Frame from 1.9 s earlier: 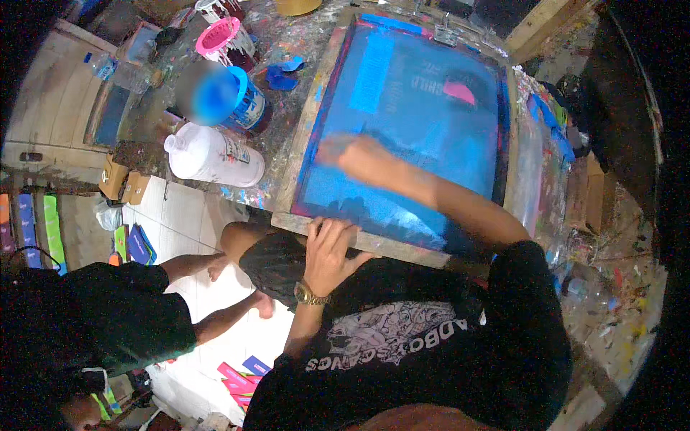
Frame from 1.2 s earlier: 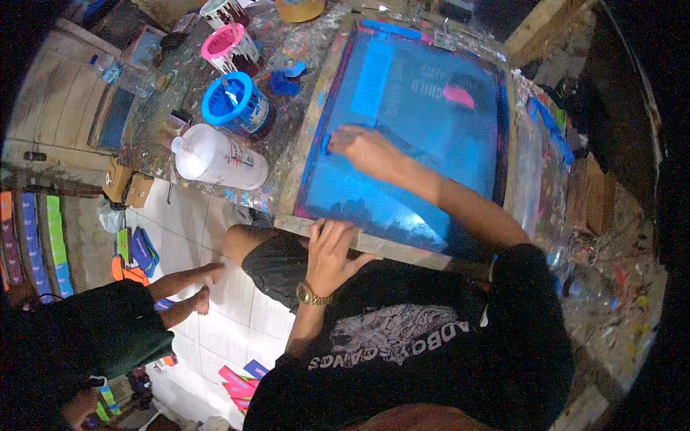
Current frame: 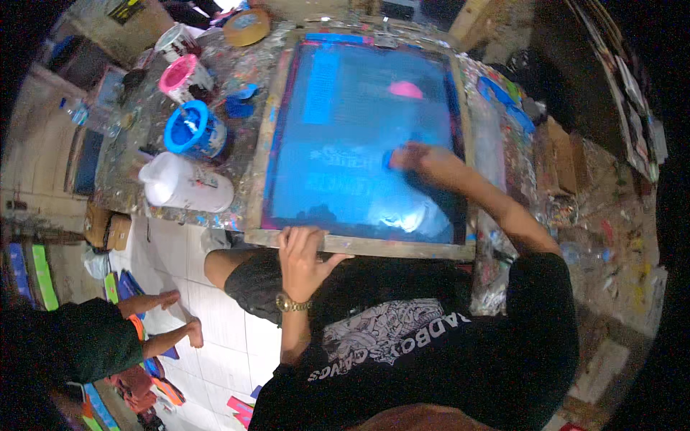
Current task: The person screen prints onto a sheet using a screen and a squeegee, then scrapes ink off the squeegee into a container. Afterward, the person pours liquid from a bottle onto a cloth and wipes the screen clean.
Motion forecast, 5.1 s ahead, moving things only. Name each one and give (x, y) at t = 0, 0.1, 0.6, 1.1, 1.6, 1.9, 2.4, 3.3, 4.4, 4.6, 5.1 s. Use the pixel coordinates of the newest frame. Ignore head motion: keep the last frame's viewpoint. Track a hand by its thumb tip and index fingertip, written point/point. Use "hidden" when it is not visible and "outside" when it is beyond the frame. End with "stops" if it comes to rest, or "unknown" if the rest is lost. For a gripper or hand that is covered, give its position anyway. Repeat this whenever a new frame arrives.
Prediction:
blue ink-stained cloth: (388, 161) (393, 197) (396, 218) (408, 126) (379, 170) (424, 152) (422, 173) (414, 182) (414, 176) (424, 170) (448, 123)
white plastic bottle with label: (188, 184) (188, 184) (188, 184) (188, 184) (188, 184) (188, 184) (189, 180) (341, 159) (356, 144) (352, 149) (191, 194)
left hand: (348, 255)/(326, 234) (347, 255)/(325, 234) (347, 253)/(325, 234) (347, 254)/(323, 231) (347, 253)/(324, 234) (337, 252)/(316, 231) (213, 169)/(170, 175) (305, 172)/(344, 129) (306, 158)/(349, 114) (309, 172)/(325, 120) (217, 186)/(188, 189)
right hand: (406, 188)/(393, 184) (412, 208)/(400, 206) (416, 229)/(405, 226) (420, 144)/(408, 139) (403, 179)/(389, 169) (427, 170)/(424, 150) (426, 171)/(421, 156) (409, 195)/(411, 169) (409, 187)/(409, 161) (416, 183)/(416, 156) (451, 125)/(444, 107)

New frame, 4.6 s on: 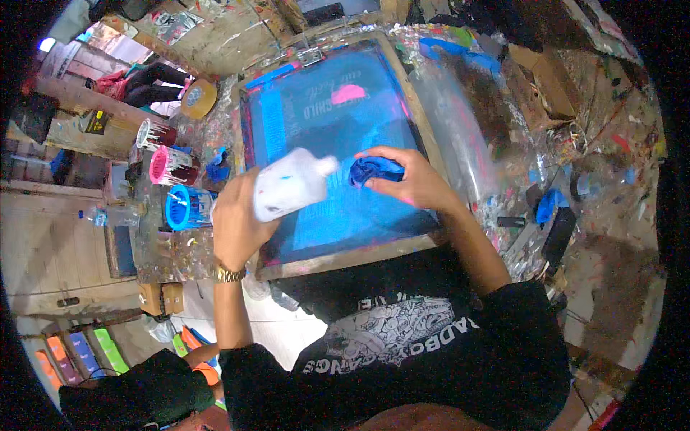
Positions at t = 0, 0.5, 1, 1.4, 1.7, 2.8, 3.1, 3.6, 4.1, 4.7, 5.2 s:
blue ink-stained cloth: (374, 170) (385, 109) (389, 98) (367, 89) (353, 90) (353, 85) (349, 83) (357, 97) (332, 113) (349, 106) (274, 167)
white plastic bottle with label: (280, 189) (196, 261) (194, 254) stops
left hand: (271, 215)/(260, 169) (219, 246)/(199, 255) (326, 279)/(293, 260) (334, 281)/(313, 268) stops
right hand: (370, 186)/(362, 160) (387, 110)/(377, 94) (388, 110)/(383, 98) (377, 99)/(369, 95) (370, 105)/(359, 102) (340, 118)/(353, 91) (339, 126)/(352, 91) (344, 129)/(359, 89) (324, 147)/(339, 106) (339, 135)/(352, 98) (279, 147)/(278, 121)

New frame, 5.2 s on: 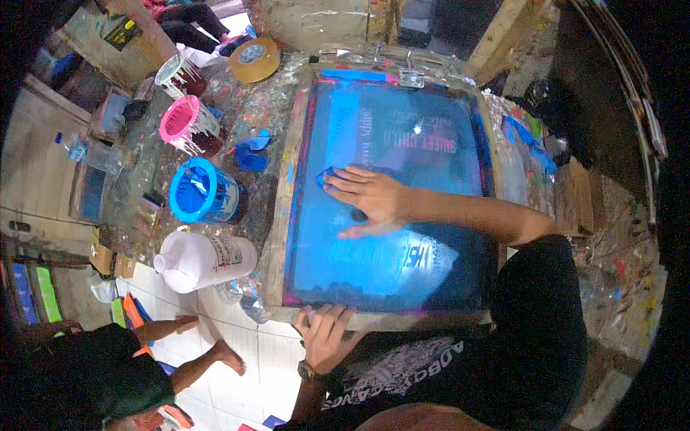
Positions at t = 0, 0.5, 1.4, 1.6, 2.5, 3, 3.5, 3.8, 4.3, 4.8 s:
blue ink-stained cloth: (327, 179) (340, 105) (319, 148) (328, 124) (340, 177) (343, 166) (330, 138) (336, 124) (340, 99) (333, 85)
wooden-framed blue printing screen: (390, 192) (389, 189) (378, 189) (380, 188) (381, 184) (382, 185) (383, 191) (377, 189) (382, 183) (381, 184)
left hand: (362, 327)/(349, 309) (363, 330)/(352, 312) (362, 328)/(351, 310) (365, 328)/(354, 309) (361, 332)/(351, 313) (363, 328)/(353, 308) (365, 328)/(353, 308) (364, 327)/(354, 307) (361, 330)/(357, 313) (363, 329)/(362, 315)
right hand: (344, 161)/(348, 129) (345, 144)/(333, 116) (333, 144)/(324, 139) (337, 131)/(329, 126) (360, 185)/(350, 179) (359, 145)/(353, 143) (345, 152)/(334, 149) (356, 129)/(344, 123) (349, 110)/(345, 106) (348, 94)/(348, 92)

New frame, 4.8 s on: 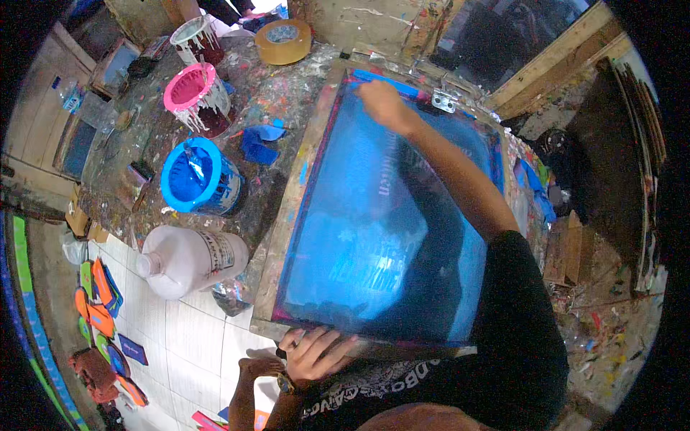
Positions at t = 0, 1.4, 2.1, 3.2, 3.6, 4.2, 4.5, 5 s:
blue ink-stained cloth: (357, 89) (352, 136) (372, 129) (348, 97) (355, 89) (359, 93) (344, 170) (306, 241)
wooden-framed blue printing screen: (392, 207) (390, 205) (400, 207) (391, 207) (389, 206) (403, 211) (402, 214) (399, 220)
right hand: (371, 102)/(371, 100) (374, 152)/(359, 141) (379, 148)/(375, 147) (361, 112)/(365, 111) (362, 102)/(357, 100) (369, 110)/(358, 103) (360, 172)/(346, 162) (332, 250)/(312, 246)

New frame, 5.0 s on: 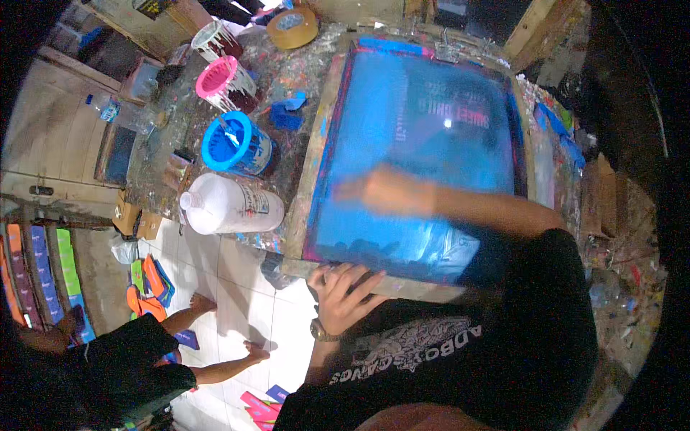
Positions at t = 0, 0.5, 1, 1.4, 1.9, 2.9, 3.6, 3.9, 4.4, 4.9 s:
blue ink-stained cloth: (334, 192) (346, 151) (366, 180) (428, 257) (468, 192) (494, 235) (463, 196) (489, 123) (464, 126) (446, 115)
wooden-framed blue printing screen: (416, 162) (418, 163) (420, 163) (418, 166) (415, 179) (425, 171) (427, 164) (432, 169) (424, 163) (421, 163)
left hand: (385, 296)/(379, 274) (387, 294)/(378, 271) (389, 294)/(371, 266) (399, 308)/(363, 261) (370, 315)/(339, 270) (363, 302)/(346, 267) (369, 290)/(354, 261) (369, 287)/(356, 259) (372, 289)/(360, 261) (372, 287)/(360, 263)
right hand: (359, 198)/(340, 196) (359, 175)/(349, 173) (387, 194)/(373, 187) (454, 253)/(434, 242) (488, 229)/(472, 215) (508, 252)/(497, 229) (485, 206)/(472, 187) (496, 147)/(489, 135) (478, 138)/(471, 131) (464, 126)/(457, 121)

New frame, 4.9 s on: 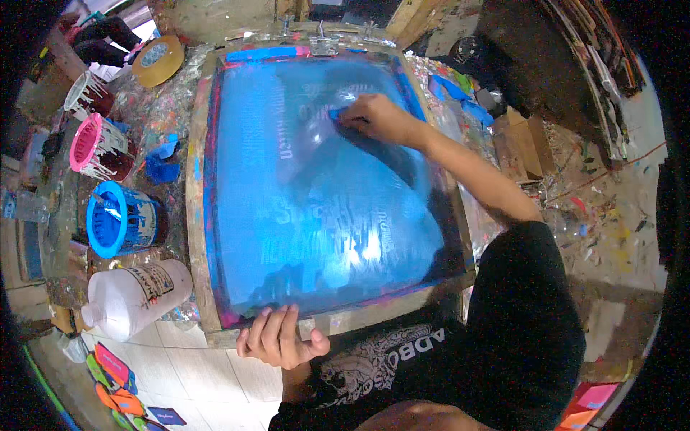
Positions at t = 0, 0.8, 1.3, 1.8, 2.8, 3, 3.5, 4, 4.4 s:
blue ink-stained cloth: (337, 114) (373, 100) (332, 141) (333, 94) (251, 73) (236, 184) (245, 168) (233, 263) (243, 222)
wooden-framed blue printing screen: (321, 178) (325, 171) (317, 177) (327, 175) (307, 171) (295, 174) (309, 177) (307, 180) (314, 183)
left hand: (314, 328)/(291, 307) (314, 330)/(292, 309) (313, 334)/(291, 313) (313, 327)/(292, 306) (324, 327)/(302, 309) (321, 325)/(297, 307) (323, 325)/(294, 307) (318, 324)/(275, 310) (319, 326)/(275, 310)
right hand: (360, 121)/(351, 118) (373, 107)/(365, 104) (359, 136)/(344, 131) (339, 112)/(335, 109) (259, 87)/(251, 86) (259, 155)/(242, 156) (278, 198)/(257, 196) (263, 251)/(240, 255) (273, 239)/(255, 238)

